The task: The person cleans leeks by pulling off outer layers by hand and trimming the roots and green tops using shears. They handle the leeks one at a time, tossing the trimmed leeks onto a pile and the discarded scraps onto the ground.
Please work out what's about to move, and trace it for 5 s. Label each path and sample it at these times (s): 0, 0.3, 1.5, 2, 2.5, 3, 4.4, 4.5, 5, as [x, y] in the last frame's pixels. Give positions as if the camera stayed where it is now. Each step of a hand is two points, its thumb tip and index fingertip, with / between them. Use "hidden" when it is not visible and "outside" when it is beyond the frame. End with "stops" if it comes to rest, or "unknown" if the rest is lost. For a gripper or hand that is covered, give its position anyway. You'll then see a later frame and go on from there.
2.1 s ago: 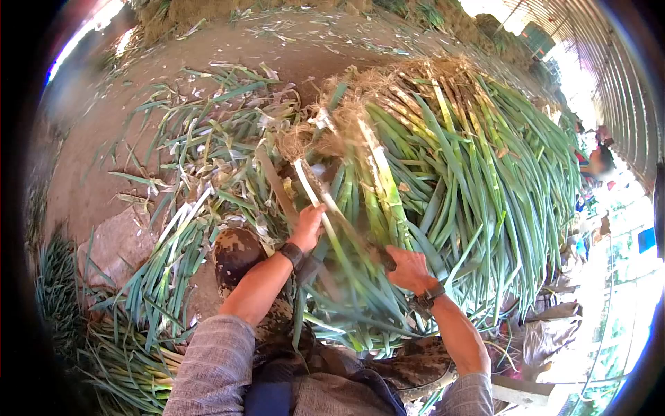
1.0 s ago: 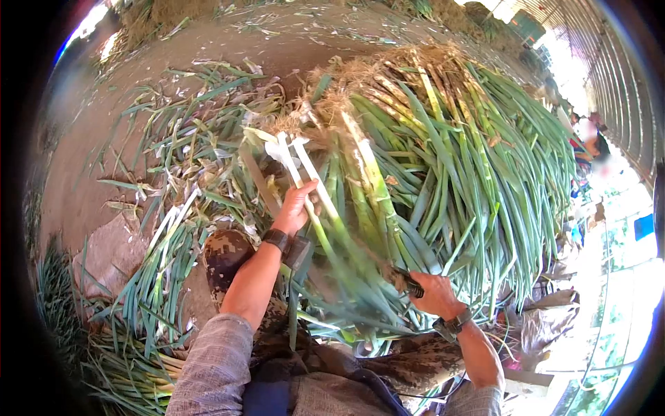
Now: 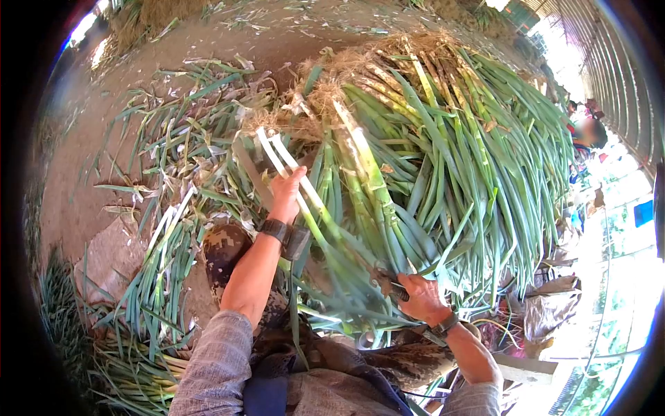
black-handled trimming tool: [382, 280] [378, 276] [364, 257] [352, 192] [346, 189] [357, 226] [416, 236] [420, 238] [414, 235]
pair of white-stemmed leeks: [324, 233] [323, 232] [328, 232] [334, 234] [335, 234] [328, 238] [80, 305] [114, 309] hidden
left hand: [303, 165]/[302, 167] [301, 165]/[297, 170] [301, 164]/[309, 166] [311, 171]/[322, 175] [307, 169]/[321, 173] [280, 160]/[304, 163] [65, 216]/[54, 196] [102, 238]/[95, 221] [346, 154]/[343, 151]
right hand: [400, 290]/[401, 275] [396, 287]/[395, 272] [380, 267]/[379, 256] [362, 214]/[364, 195] [362, 207]/[363, 193] [379, 243]/[377, 226] [429, 261]/[430, 241] [432, 264]/[433, 244] [423, 258]/[424, 238]

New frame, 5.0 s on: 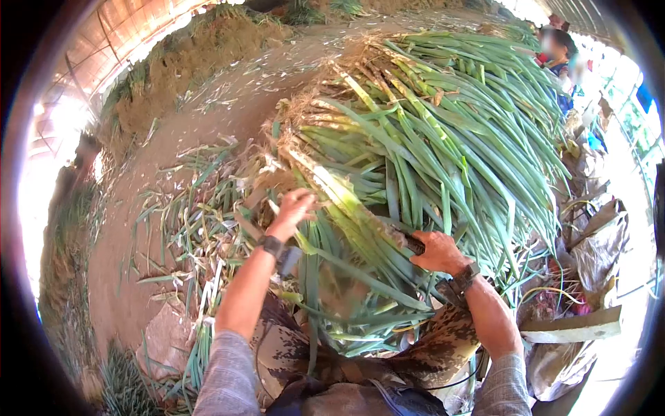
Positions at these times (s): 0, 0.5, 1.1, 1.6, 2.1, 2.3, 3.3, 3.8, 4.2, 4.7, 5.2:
black-handled trimming tool: [399, 238] [401, 230] [402, 224] [402, 232] [396, 243] [386, 240] [397, 249] [384, 241] [384, 221] [366, 215] [369, 225]
thick leek: [355, 211] [353, 205] [382, 210] [375, 212] [335, 214] [332, 210] [338, 236] [336, 222] [342, 226] [343, 240] [333, 242]
left hand: [309, 192]/[310, 189] [328, 188]/[329, 185] [360, 189]/[368, 190] [370, 201]/[370, 200] [297, 169]/[301, 169] [298, 174]/[302, 173] [299, 197]/[294, 201] [301, 179]/[305, 181] [293, 165]/[305, 165] [294, 172]/[317, 192] [259, 166]/[288, 170]
right hand: [415, 257]/[413, 237] [418, 248]/[416, 228] [419, 241]/[418, 222] [419, 246]/[418, 226] [415, 257]/[411, 239] [406, 255]/[401, 237] [415, 264]/[411, 244] [403, 254]/[400, 239] [397, 240]/[397, 220] [382, 232]/[382, 208] [388, 241]/[383, 221]

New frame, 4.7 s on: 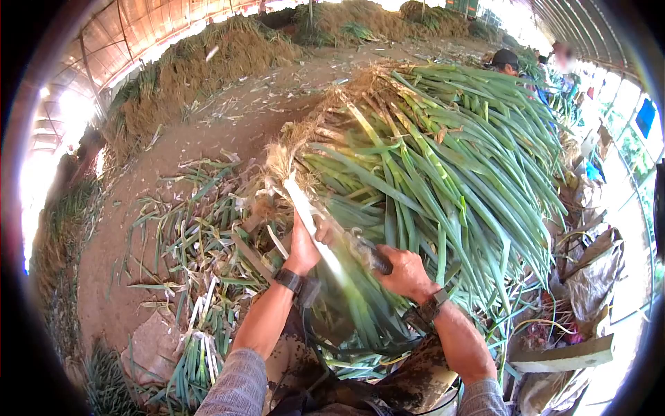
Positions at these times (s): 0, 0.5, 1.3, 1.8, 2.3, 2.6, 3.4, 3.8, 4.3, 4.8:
black-handled trimming tool: [364, 251] [366, 261] [360, 262] [398, 283] [398, 289] [381, 273] [417, 304] [415, 299] [396, 281] [389, 274]
thick leek: [340, 274] [330, 274] [336, 283] [350, 296] [189, 238] [132, 320] hidden hidden hidden hidden
left hand: [296, 203]/[317, 224] [261, 193]/[289, 199] [286, 204]/[282, 201] [331, 253]/[334, 258] [116, 162]/[128, 173] [116, 233]/[110, 229] [342, 248]/[341, 245] [355, 241]/[353, 240] [326, 228]/[331, 228] [343, 237]/[344, 240]
right hand: [379, 268]/[380, 245] [384, 277]/[380, 257] [374, 277]/[372, 257] [411, 297]/[415, 281] [412, 302]/[414, 288] [391, 286]/[396, 268] [430, 317]/[433, 306] [426, 311]/[429, 298] [412, 295]/[414, 283] [401, 288]/[402, 271]

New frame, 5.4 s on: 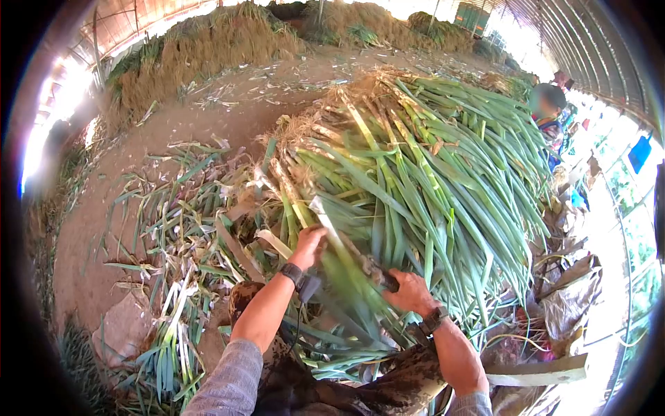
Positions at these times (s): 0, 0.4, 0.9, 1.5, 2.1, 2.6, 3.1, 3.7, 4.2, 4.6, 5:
black-handled trimming tool: [372, 270] [373, 263] [363, 265] [358, 275] [353, 279] [367, 298] [363, 287] [334, 256] [340, 258] [348, 257] [359, 256]
leek with roots: [344, 258] [355, 262] [351, 276] [345, 288] [340, 285] [248, 232] [96, 250] hidden hidden hidden hidden
leek with roots: [306, 216] [306, 216] [306, 216] [306, 216] [306, 216] [306, 216] [306, 216] [306, 216] [320, 237] [330, 236] [333, 233]
left hand: [326, 228]/[328, 227] [343, 232]/[341, 236] [341, 249]/[339, 255] [325, 261]/[330, 256] [323, 254]/[319, 255] [172, 160]/[185, 166] [71, 156]/[74, 168] [281, 214]/[284, 214] [294, 213]/[288, 211] [305, 210]/[303, 209] [318, 208]/[319, 210]
right hand: [385, 290]/[387, 272] [383, 280]/[388, 263] [375, 286]/[376, 273] [372, 289]/[371, 271] [370, 292]/[366, 272] [380, 310]/[378, 295] [376, 302]/[376, 284] [342, 272]/[349, 259] [351, 275]/[356, 257] [357, 274]/[365, 253] [368, 271]/[373, 257]

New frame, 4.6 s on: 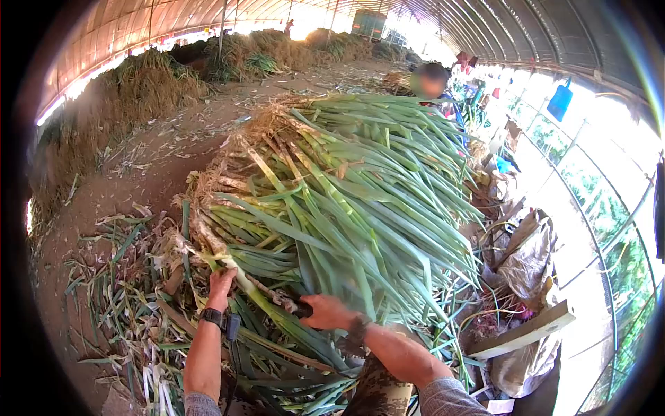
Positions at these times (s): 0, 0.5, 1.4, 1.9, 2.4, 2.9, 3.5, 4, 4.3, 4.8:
black-handled trimming tool: [287, 304] [296, 299] [297, 295] [281, 305] [264, 312] [255, 294] [245, 285] [282, 322] [284, 309] [258, 295]
leek with roots: [256, 296] [262, 292] [267, 292] [257, 310] [209, 332] [198, 336] [205, 327] [213, 326] [213, 334] [202, 331]
left hand: [233, 267]/[231, 266] [244, 262]/[246, 263] [244, 248]/[239, 247] [218, 253]/[216, 251] [190, 261]/[211, 263] [183, 259]/[208, 273] [188, 264]/[208, 270] [189, 263]/[189, 265] [189, 260]/[197, 260] [185, 262]/[212, 282]
right hand: [301, 317]/[302, 294] [309, 312]/[310, 297] [312, 311]/[310, 290] [297, 320]/[294, 299] [280, 320]/[274, 300] [265, 311]/[262, 291] [255, 301]/[252, 279] [302, 332]/[294, 313] [303, 322]/[298, 304] [272, 305]/[269, 285]

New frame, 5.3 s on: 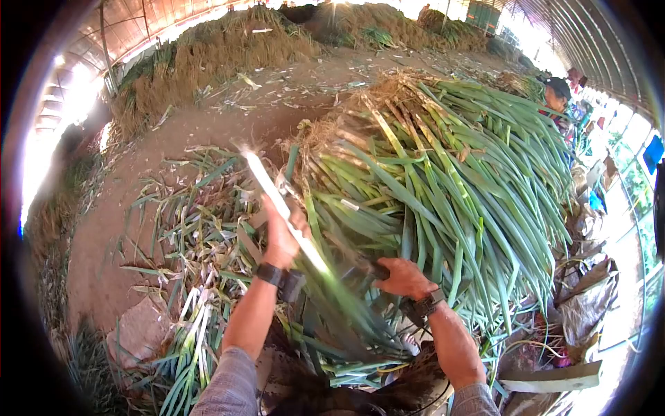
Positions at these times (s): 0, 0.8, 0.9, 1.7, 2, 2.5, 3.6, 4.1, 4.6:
black-handled trimming tool: [364, 263] [376, 272] [372, 271] [349, 250] [346, 259] [360, 272] [371, 270] [353, 256] [369, 250]
leek with roots: [323, 270] [86, 314] [117, 323] hidden hidden hidden hidden hidden hidden
slender leek: hidden [316, 246] [316, 246] [310, 223] [297, 225] [306, 242] [331, 253] [324, 250] [323, 242]
left hand: [263, 192]/[291, 206] [75, 213]/[72, 212] [122, 254]/[117, 258] [306, 203]/[300, 203] [282, 197]/[290, 197] [299, 218]/[299, 211] [321, 235]/[315, 233] [324, 224]/[321, 225] [311, 198]/[314, 196]
right hand: [378, 279]/[378, 260] [384, 291]/[392, 268] [382, 290]/[384, 272] [356, 264]/[360, 254] [357, 273]/[358, 253] [375, 292]/[374, 277] [382, 286]/[387, 276] [365, 271]/[369, 260] [378, 272]/[382, 253]

